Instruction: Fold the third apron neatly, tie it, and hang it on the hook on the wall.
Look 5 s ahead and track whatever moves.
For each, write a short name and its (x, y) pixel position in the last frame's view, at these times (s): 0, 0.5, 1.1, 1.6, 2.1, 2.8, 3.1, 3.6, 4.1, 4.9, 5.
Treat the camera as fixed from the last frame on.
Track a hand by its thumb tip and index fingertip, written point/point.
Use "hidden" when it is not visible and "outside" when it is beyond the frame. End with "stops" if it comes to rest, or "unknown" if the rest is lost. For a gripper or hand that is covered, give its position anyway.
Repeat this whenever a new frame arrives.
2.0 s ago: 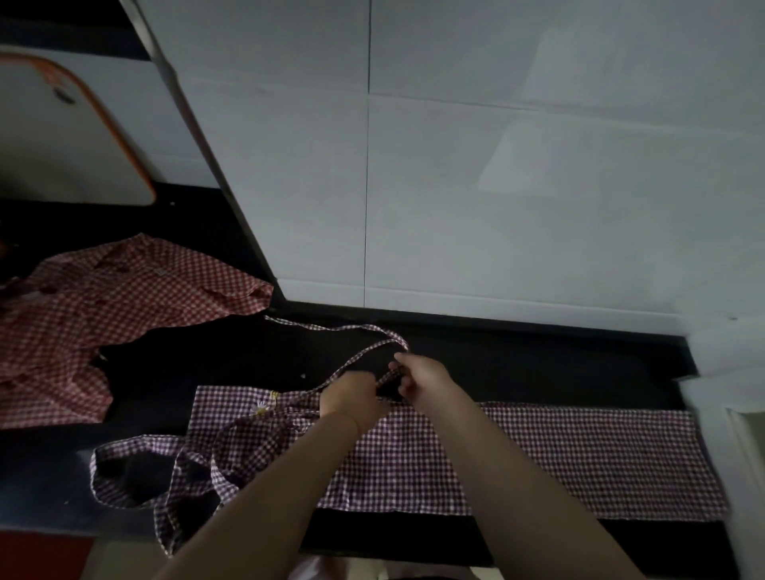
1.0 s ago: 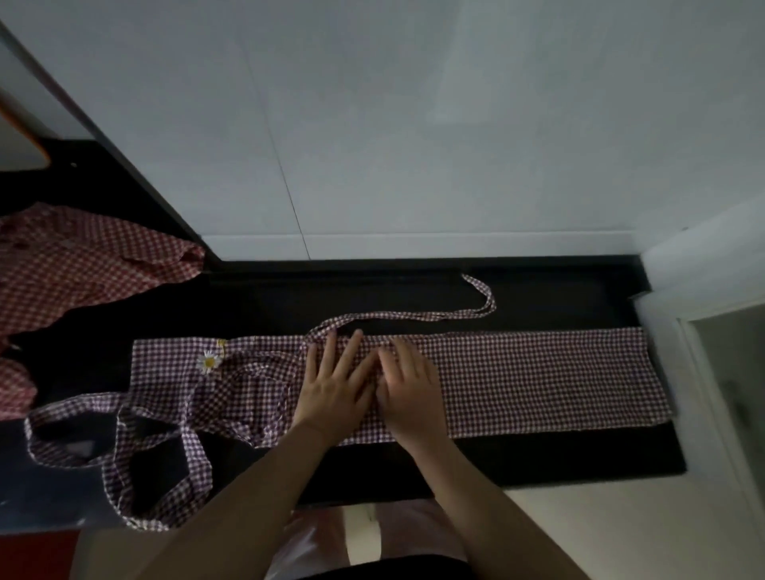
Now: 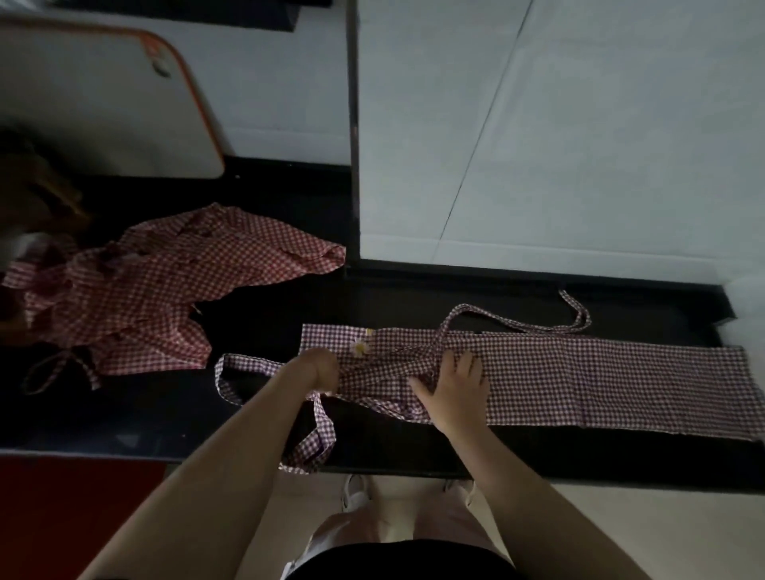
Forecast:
red-and-white gingham apron with daisy: (502, 380) (501, 376) (468, 376) (467, 378) (508, 376) (545, 379) (543, 370) (542, 380) (529, 385) stops
left hand: (330, 386)/(328, 376) (279, 329)/(281, 310) (304, 378)/(306, 388) (307, 331)/(303, 350) (414, 358)/(400, 323) (391, 349)/(395, 315) (382, 339)/(382, 329) (358, 333)/(358, 328) (342, 358)/(331, 358) (405, 372)/(390, 337) (409, 374)/(392, 337)
right hand: (414, 375)/(452, 351) (433, 364)/(455, 349) (360, 374)/(356, 335) (341, 370)/(334, 329) (372, 314)/(386, 300) (454, 350)/(449, 341) (463, 342)/(461, 362) (503, 351)/(493, 353) (502, 348)/(501, 361) (468, 380)/(486, 372) (489, 379)/(511, 370)

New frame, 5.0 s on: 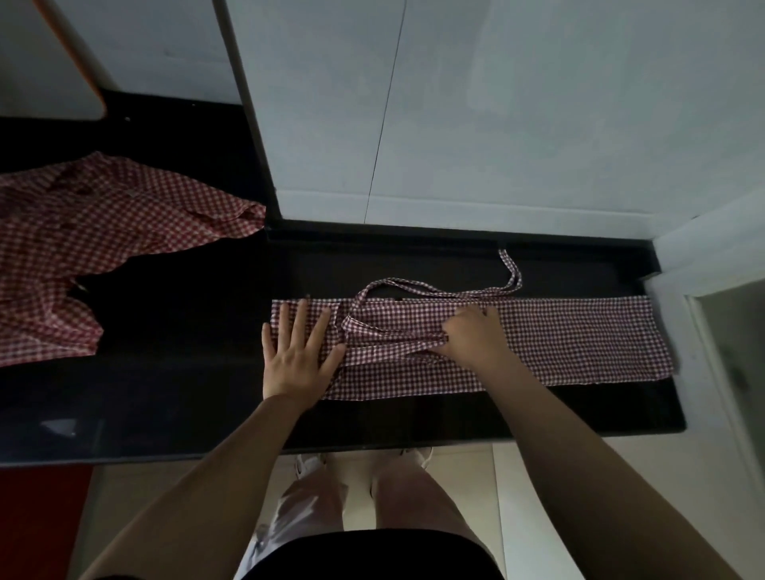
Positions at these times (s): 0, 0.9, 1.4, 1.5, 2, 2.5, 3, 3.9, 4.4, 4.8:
red-and-white gingham apron with daisy: (466, 347) (444, 341) (444, 341) (444, 341) (418, 341) (471, 347) (461, 340) (391, 342) (409, 345) (409, 345)
left hand: (340, 346)/(323, 307) (349, 354)/(343, 317) (409, 346)/(421, 303) (448, 347)/(456, 307) (533, 367)/(509, 316) (563, 344)/(530, 303) (330, 321)/(327, 328) (304, 323)/(301, 323) (374, 343)/(367, 304) (337, 337)/(328, 304)
right hand: (427, 346)/(449, 334) (452, 344)/(461, 317) (504, 343)/(520, 315) (550, 348)/(568, 325) (617, 348)/(625, 346) (613, 311)/(604, 306) (421, 316)/(428, 308) (459, 331)/(471, 324) (463, 326)/(469, 294) (470, 346)/(482, 317)

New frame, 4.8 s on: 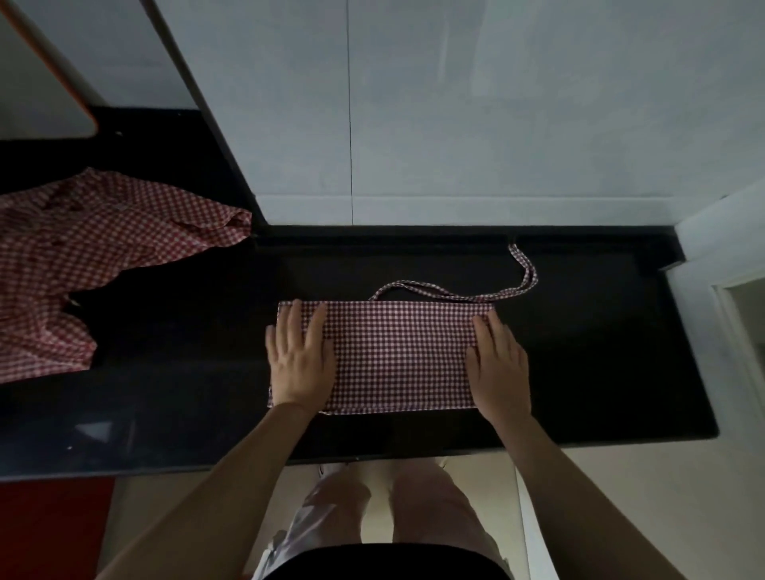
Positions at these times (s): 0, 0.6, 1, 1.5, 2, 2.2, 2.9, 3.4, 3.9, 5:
red-and-white gingham apron with daisy: (392, 356) (390, 367) (413, 252) (407, 333) (406, 331) (406, 331) (405, 334) (401, 333) (400, 333) (390, 333)
left hand: (326, 343)/(317, 309) (294, 345)/(284, 352) (270, 259)/(297, 272) (327, 337)/(327, 318) (362, 347)/(346, 309) (306, 313)/(294, 292) (316, 312)/(313, 306) (315, 314)/(295, 320) (294, 344)/(287, 321) (422, 367)/(412, 297)
right hand: (469, 349)/(481, 318) (488, 349)/(498, 356) (566, 273)/(547, 271) (488, 325)/(485, 336) (448, 346)/(462, 313) (453, 338)/(460, 311) (439, 329)/(444, 305) (420, 333)/(427, 302) (440, 332)/(444, 308) (424, 311)/(431, 290)

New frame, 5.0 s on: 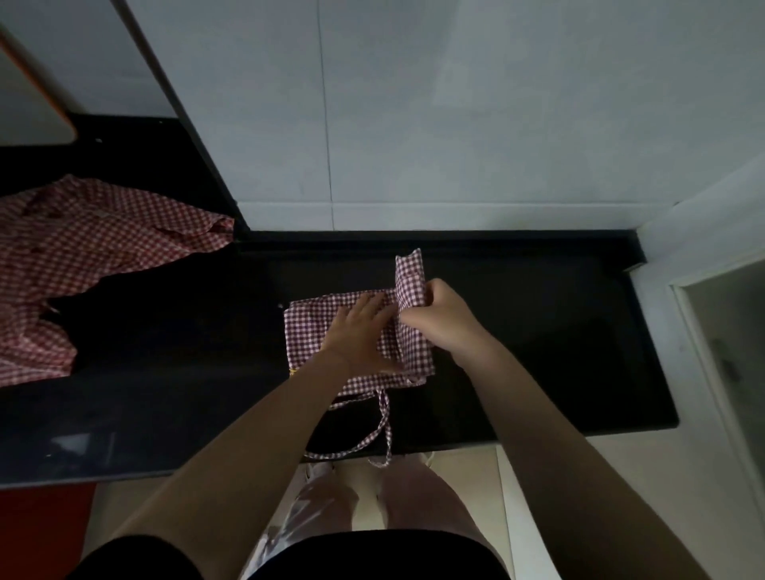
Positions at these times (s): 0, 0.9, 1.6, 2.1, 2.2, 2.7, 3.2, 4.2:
red-and-white gingham apron with daisy: (371, 335) (340, 341) (343, 337) (350, 337) (354, 331) (347, 333) (346, 327) (353, 328)
left hand: (401, 367)/(392, 300) (302, 346)/(296, 356) (353, 375)/(341, 304) (354, 363)/(347, 305) (365, 360)/(348, 300) (351, 368)/(319, 302) (321, 348)/(329, 304) (331, 372)/(338, 306)
right hand: (401, 313)/(408, 293) (322, 341)/(319, 326) (377, 325)/(384, 307) (368, 324)/(409, 305) (370, 322)/(395, 321) (354, 341)/(361, 317) (316, 367)/(336, 346) (365, 322)/(377, 326)

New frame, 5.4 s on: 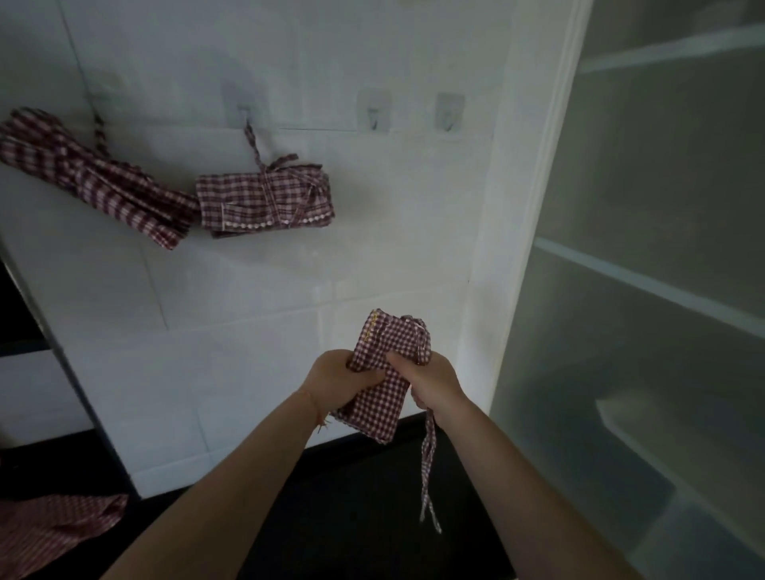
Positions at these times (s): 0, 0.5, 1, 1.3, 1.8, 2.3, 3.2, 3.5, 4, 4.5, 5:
red-and-white gingham apron with daisy: (382, 373) (367, 376) (289, 400) (275, 415) (320, 453) (257, 411) (240, 422) (244, 435) (228, 406) (244, 472) (227, 410)
left hand: (384, 368)/(375, 373) (359, 374)/(359, 358) (279, 398)/(291, 377) (265, 414)/(279, 390) (282, 438)/(306, 425) (256, 385)/(258, 396) (226, 406)/(247, 404) (212, 425)/(248, 408) (228, 389)/(220, 388) (239, 467)/(250, 443) (221, 393)/(226, 389)
right hand: (389, 348)/(398, 365) (416, 354)/(423, 336) (346, 378)/(336, 378) (348, 396)/(333, 393) (344, 391)/(354, 410) (281, 405)/(277, 427) (287, 440)/(276, 444) (286, 382)/(281, 369) (269, 419)/(265, 429) (224, 388)/(238, 406) (252, 399)/(261, 428)

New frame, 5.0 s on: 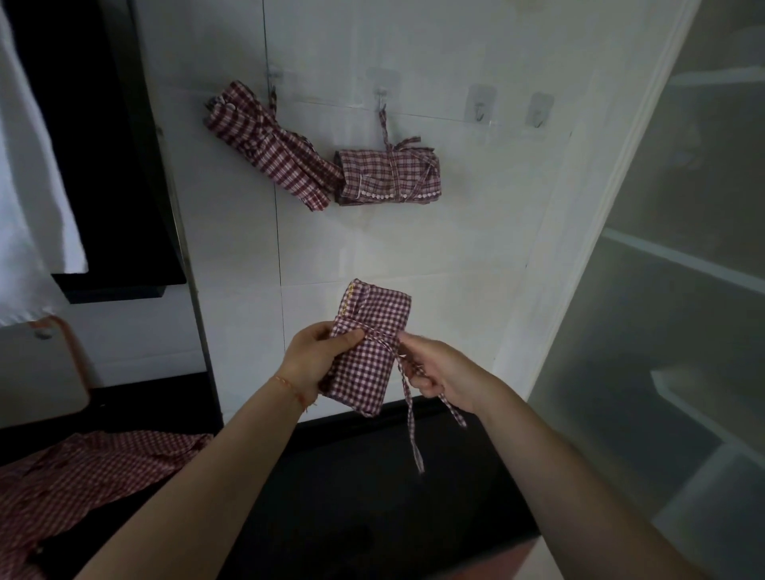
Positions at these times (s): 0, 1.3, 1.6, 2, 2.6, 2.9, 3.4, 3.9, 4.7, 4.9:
red-and-white gingham apron with daisy: (368, 347) (375, 466) (377, 490) (369, 492) (357, 516) (377, 501) (405, 487) (407, 473) stops
left hand: (365, 332)/(358, 332) (381, 450)/(383, 447) (380, 467)/(386, 467) (367, 464)/(371, 461) (353, 487)/(366, 482) (384, 484)/(387, 477) (395, 463)/(399, 469) (399, 459)/(405, 464) (403, 449)/(407, 457) (396, 448)/(399, 462)
right hand: (393, 338)/(399, 362) (381, 444)/(380, 457) (385, 476)/(379, 483) (377, 479)/(376, 477) (359, 478)/(355, 469) (381, 471)/(383, 467) (427, 468)/(431, 453) (438, 423)/(453, 398) (418, 465)/(418, 469) (411, 462)/(407, 466)

